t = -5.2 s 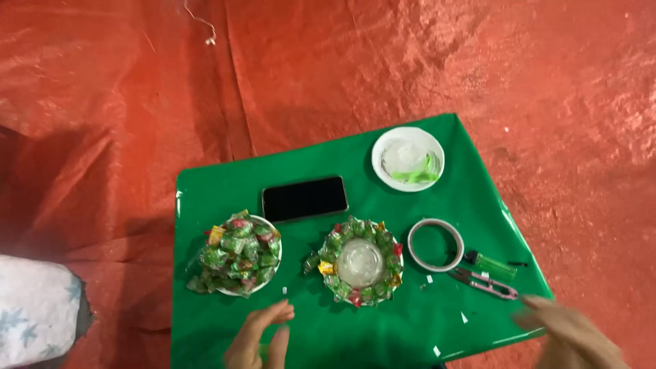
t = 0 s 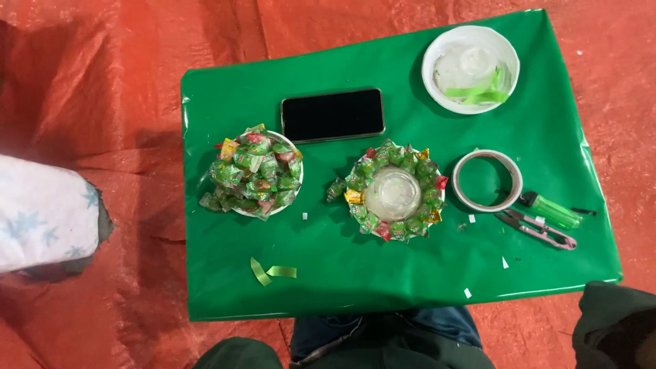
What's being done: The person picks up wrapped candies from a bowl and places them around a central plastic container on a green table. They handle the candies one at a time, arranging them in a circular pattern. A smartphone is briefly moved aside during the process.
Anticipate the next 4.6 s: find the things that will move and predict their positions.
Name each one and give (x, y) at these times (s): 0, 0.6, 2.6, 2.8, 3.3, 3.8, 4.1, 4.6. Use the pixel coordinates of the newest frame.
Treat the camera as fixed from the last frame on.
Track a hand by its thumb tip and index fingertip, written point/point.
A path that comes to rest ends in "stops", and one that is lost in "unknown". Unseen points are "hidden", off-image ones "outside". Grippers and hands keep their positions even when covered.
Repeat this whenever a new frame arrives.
roll of tape: (487, 180) (487, 180) (487, 180) (487, 180) (487, 171) (522, 176) (536, 174) (536, 174)
green lighter: (551, 210) (551, 210) (572, 196) stops
pink thread snips: (538, 229) (538, 229) (538, 229) (538, 229) (540, 223) (542, 217) (543, 213) (556, 226)

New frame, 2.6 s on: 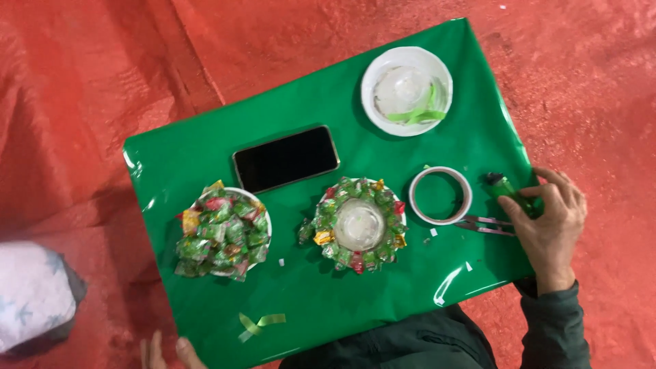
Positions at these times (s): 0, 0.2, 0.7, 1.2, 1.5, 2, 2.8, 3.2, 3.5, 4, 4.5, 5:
black smartphone: (286, 160) (286, 160) (286, 160) (286, 160) (286, 160) (286, 160) (280, 162) (227, 166) outside outside outside outside
roll of tape: (440, 196) (440, 196) (434, 182) (466, 179) (475, 175) stops
pink thread snips: (488, 225) (488, 225) (487, 222) (487, 219) (487, 218) (502, 229) stops
left hand: (178, 339)/(158, 334) (185, 328)/(162, 323) (240, 304)/(227, 292) (319, 275)/(314, 262) (323, 271)/(320, 260) (332, 260)/(329, 246) (331, 261)/(330, 242) (324, 267)/(325, 246) outside outside outside outside
right hand: (500, 197)/(524, 197) (480, 215)/(506, 185) (445, 210)/(451, 198) (457, 208)/(475, 206) (457, 203)/(464, 188) (414, 229)/(406, 198) (295, 187)/(265, 135) (244, 195)/(217, 137) outside/(133, 358) outside (410, 243)/(405, 241) (438, 223)/(425, 216)

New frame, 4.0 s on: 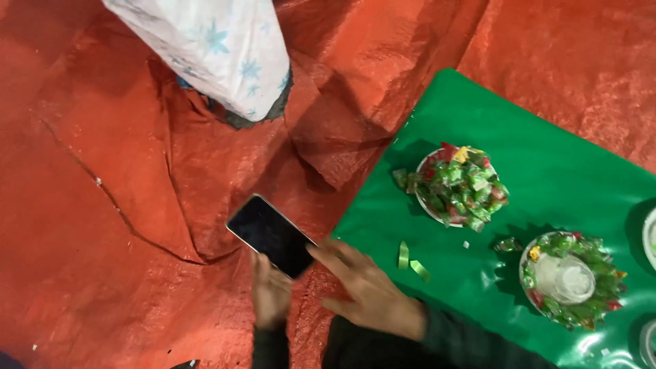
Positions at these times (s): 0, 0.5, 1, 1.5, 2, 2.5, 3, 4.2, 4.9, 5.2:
black smartphone: (273, 237) (210, 207) (183, 203) (189, 204) (190, 194) stops
green wrapped candy: (506, 245) (506, 245) (506, 245) (506, 245) (506, 245) (502, 242) (498, 240) (616, 328) (635, 331) (638, 331)
left hand: (265, 256)/(261, 239) (198, 217)/(196, 207) (168, 209)/(161, 201) (194, 209)/(188, 203) (358, 239)/(347, 210) (522, 266)/(512, 236) (485, 255)/(488, 230) (581, 315)/(590, 311) (541, 236)/(540, 227) (534, 231)/(532, 226)
right hand: (321, 304)/(313, 253) (519, 334)/(507, 327) (567, 345)/(550, 329) unknown

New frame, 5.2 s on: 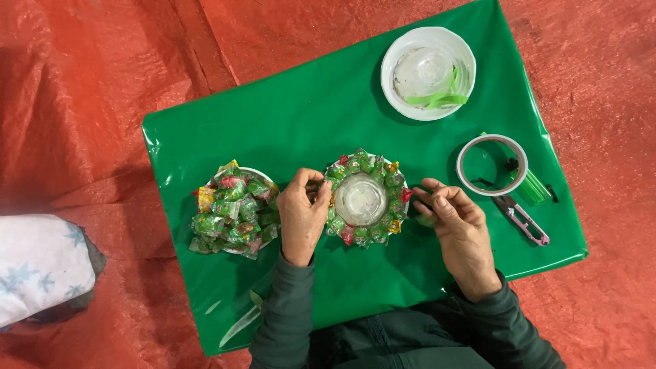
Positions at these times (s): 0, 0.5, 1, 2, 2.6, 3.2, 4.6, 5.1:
green wrapped candy: (426, 216) (417, 225) (428, 231) (467, 226) (461, 215) (387, 203) (389, 183) (396, 149)
left hand: (327, 184)/(322, 182) (328, 193)/(319, 180) (323, 194)/(316, 181) (311, 234)/(305, 221) (311, 243)/(307, 229) (325, 236)/(321, 221) (267, 229)/(267, 221) (230, 221)/(222, 203)
right hand: (438, 195)/(435, 197) (418, 238)/(427, 215) (427, 238)/(425, 226) (461, 230)/(463, 222) (459, 218)/(458, 210) (389, 209)/(388, 197) (391, 191)/(392, 177) (399, 148)/(397, 134)

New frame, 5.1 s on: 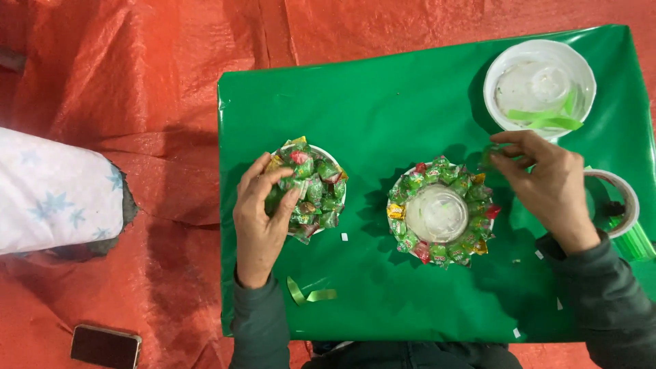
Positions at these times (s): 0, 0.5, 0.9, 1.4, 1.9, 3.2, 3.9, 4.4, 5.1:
handful of wrapped candies: hidden hidden (294, 221) (298, 219) (329, 255) (329, 270) stops
red wrapped candy: hidden hidden hidden (285, 206) (337, 246) hidden (324, 247) (305, 240) (430, 273)
left hand: (296, 192)/(290, 172) (289, 223)/(287, 214) (313, 215)/(277, 184) (304, 227)/(295, 219) (348, 270)/(341, 260) (288, 202)/(283, 194) (326, 255)/(329, 246) (294, 248)/(294, 240) (418, 273)/(421, 266)
right hand: (493, 157)/(494, 143) (485, 161)/(485, 147) (493, 157)/(493, 145) (508, 193)/(507, 178) (444, 279)/(432, 260) (323, 249)/(318, 226) (342, 267)/(334, 252) (339, 277)/(331, 260) (445, 277)/(439, 266)

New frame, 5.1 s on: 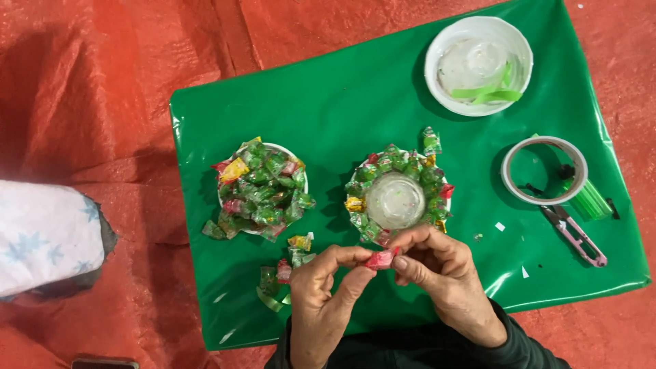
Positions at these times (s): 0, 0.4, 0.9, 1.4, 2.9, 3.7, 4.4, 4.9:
red wrapped candy: (380, 260) (410, 291) (410, 201) (395, 197) stops
red wrapped candy: (284, 272) (284, 272) (284, 272) (284, 272) (280, 266) (325, 285) (440, 257) (467, 233)
left hand: (366, 262)/(373, 255) (403, 293)/(401, 291) (348, 240)/(344, 224) (342, 236)/(338, 217) (284, 272)/(277, 265) (316, 297)/(319, 295) (301, 265)/(299, 260) (364, 249)/(351, 236)
right hand: (396, 262)/(391, 252) (415, 305)/(412, 282) (411, 204)/(413, 196) (397, 201)/(398, 195) (428, 184)/(427, 173) (323, 291)/(321, 270) (419, 271)/(439, 256) (452, 249)/(457, 212)

